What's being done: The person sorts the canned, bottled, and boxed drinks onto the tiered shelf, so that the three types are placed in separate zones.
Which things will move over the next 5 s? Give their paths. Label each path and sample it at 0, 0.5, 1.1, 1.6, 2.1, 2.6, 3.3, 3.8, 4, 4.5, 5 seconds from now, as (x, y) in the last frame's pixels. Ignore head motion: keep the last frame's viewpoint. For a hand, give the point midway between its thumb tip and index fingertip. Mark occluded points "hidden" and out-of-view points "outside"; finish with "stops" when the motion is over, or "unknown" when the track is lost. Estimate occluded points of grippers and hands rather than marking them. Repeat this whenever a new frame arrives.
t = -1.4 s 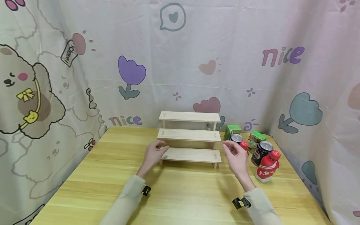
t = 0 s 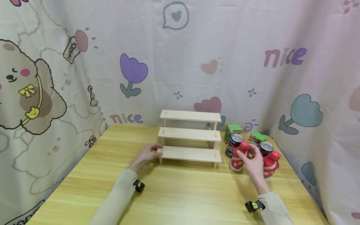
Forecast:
red and white drink bottle: (239, 157) (238, 156) (238, 157) (236, 158) (237, 152) (228, 148) (214, 142) (203, 138) (201, 135) (196, 126) (190, 115)
right hand: (241, 148) (239, 148) (238, 152) (237, 152) (237, 145) (227, 141) (212, 135) (201, 132) (199, 128) (193, 119) (187, 108)

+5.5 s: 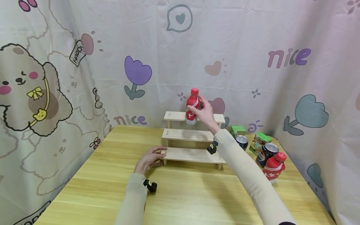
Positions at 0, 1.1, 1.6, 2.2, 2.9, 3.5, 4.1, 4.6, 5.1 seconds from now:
right hand: (189, 100) (185, 96) (185, 96) (185, 96) (191, 104) (195, 115) (202, 127) (213, 134) (232, 138)

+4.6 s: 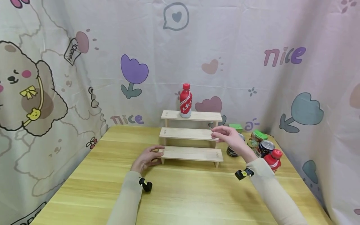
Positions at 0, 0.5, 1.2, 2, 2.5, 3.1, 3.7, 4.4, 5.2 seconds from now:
red and white drink bottle: (272, 161) (272, 161) (272, 161) (272, 161) (272, 161) (270, 166) (270, 166) (268, 166) (257, 159)
right hand: (210, 133) (229, 136) (248, 136) (267, 138) (269, 147) (268, 157) (269, 161) (268, 160) (259, 151)

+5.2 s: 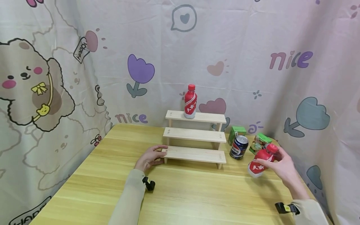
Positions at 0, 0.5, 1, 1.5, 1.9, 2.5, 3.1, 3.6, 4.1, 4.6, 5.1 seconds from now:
red and white drink bottle: (262, 161) (254, 155) (245, 150) (237, 144) (229, 138) (223, 130) (218, 120) (215, 112) (212, 108) (209, 104) (208, 104)
right hand: (263, 154) (255, 147) (247, 141) (237, 136) (228, 129) (222, 122) (216, 111) (212, 104) (209, 99) (207, 96) (205, 96)

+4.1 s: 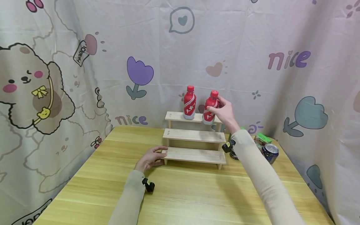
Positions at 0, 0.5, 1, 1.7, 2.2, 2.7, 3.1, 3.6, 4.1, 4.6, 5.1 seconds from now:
right hand: (208, 100) (206, 97) (203, 96) (202, 96) (202, 96) (206, 98) (211, 108) (217, 119) (231, 127) (238, 132) (238, 140)

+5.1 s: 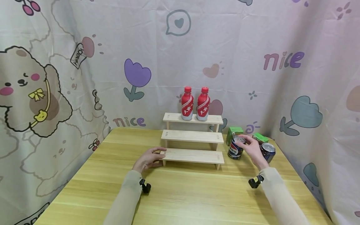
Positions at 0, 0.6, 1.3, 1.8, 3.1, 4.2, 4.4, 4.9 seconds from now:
dark Pepsi can: (236, 148) (236, 148) (235, 148) (234, 147) (230, 136) (210, 132) (206, 133) (199, 130)
right hand: (235, 140) (234, 143) (234, 144) (233, 143) (229, 130) (205, 128) (201, 128) (193, 126)

